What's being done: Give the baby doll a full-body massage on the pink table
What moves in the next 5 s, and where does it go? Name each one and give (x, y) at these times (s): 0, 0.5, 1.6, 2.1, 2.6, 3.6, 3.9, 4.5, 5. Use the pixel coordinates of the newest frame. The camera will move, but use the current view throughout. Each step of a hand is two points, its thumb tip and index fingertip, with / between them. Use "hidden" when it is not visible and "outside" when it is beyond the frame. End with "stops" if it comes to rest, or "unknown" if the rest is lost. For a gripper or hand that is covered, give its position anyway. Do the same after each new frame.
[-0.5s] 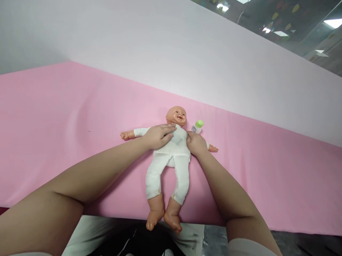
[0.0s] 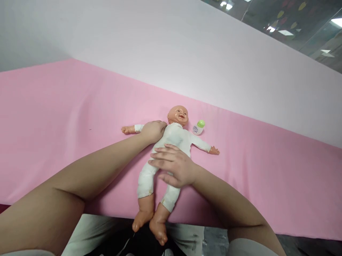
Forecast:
left hand: (164, 126)/(166, 129) (163, 127)/(165, 127) (137, 127)/(129, 123) (135, 120)/(134, 116) (134, 122)/(133, 119) (136, 121)/(136, 118) (135, 118)/(135, 118) (135, 122)/(136, 118) (134, 119)/(135, 120)
right hand: (158, 177)/(148, 164) (172, 143)/(173, 129) (209, 149)/(210, 144) (217, 140)/(217, 137) (212, 142)/(213, 139) (209, 140)/(213, 138) (211, 136)/(213, 141) (211, 140)/(212, 135) (210, 138)/(212, 141)

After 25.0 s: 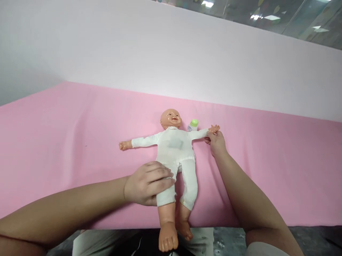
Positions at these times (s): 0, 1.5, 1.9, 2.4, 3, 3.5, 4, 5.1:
left hand: (169, 197)/(178, 184) (168, 182)/(175, 173) (161, 155)/(164, 143) (166, 181)/(172, 170) (161, 155)/(167, 147) (166, 173)/(172, 165) (165, 168)/(172, 160) (164, 172)/(171, 163)
right hand: (207, 131)/(210, 128) (206, 131)/(214, 128) (189, 141)/(183, 136) (206, 130)/(214, 123) (192, 138)/(195, 130) (205, 131)/(211, 123) (203, 131)/(209, 128) (203, 132)/(210, 128)

